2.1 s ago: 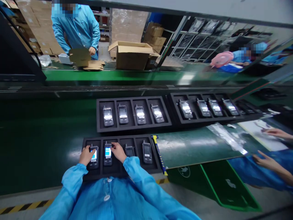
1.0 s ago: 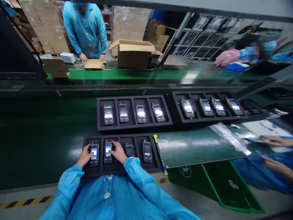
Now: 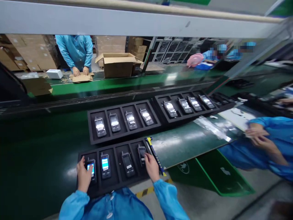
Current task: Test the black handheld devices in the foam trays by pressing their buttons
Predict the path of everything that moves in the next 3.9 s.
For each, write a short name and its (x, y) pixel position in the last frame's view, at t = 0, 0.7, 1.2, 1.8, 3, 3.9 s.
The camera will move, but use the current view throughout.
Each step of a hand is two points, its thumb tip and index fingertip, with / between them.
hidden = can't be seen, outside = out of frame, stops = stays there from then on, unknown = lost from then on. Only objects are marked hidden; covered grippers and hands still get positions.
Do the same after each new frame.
left hand: (90, 163)/(83, 157) (129, 169)/(119, 159) (129, 170)/(120, 160) (129, 168)/(119, 159) (129, 169)/(120, 159) (129, 158)/(120, 155)
right hand: (144, 155)/(143, 153) (148, 158)/(146, 152) (146, 166)/(141, 155) (145, 165)/(141, 154) (145, 165)/(141, 153) (142, 155)/(138, 148)

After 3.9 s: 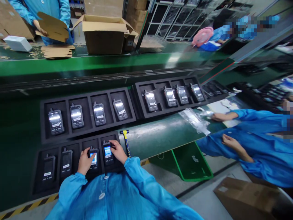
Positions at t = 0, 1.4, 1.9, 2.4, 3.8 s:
black foam tray: (78, 163) (80, 163) (88, 165) (154, 155) (166, 134)
black handheld device: (93, 159) (93, 159) (102, 160) (168, 154) (173, 133)
black handheld device: (108, 153) (108, 152) (116, 153) (182, 152) (182, 129)
left hand: (94, 153)/(89, 148) (29, 177)/(29, 180) unknown
right hand: (111, 149)/(108, 141) (121, 161)/(120, 159) (132, 167)/(130, 159) (203, 166)/(200, 164) (92, 160)/(93, 149)

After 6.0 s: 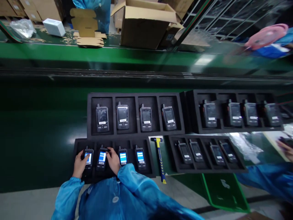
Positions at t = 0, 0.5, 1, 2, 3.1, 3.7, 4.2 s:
right hand: (107, 153)/(107, 148) (107, 158)/(107, 148) (106, 158)/(107, 148) (145, 165)/(143, 156) (145, 167)/(144, 156) (142, 154)/(142, 149) (145, 157)/(142, 149)

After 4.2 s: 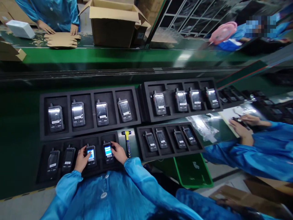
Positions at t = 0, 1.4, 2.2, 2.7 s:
right hand: (112, 149)/(111, 142) (112, 159)/(111, 141) (111, 157)/(110, 142) (110, 147)/(110, 142)

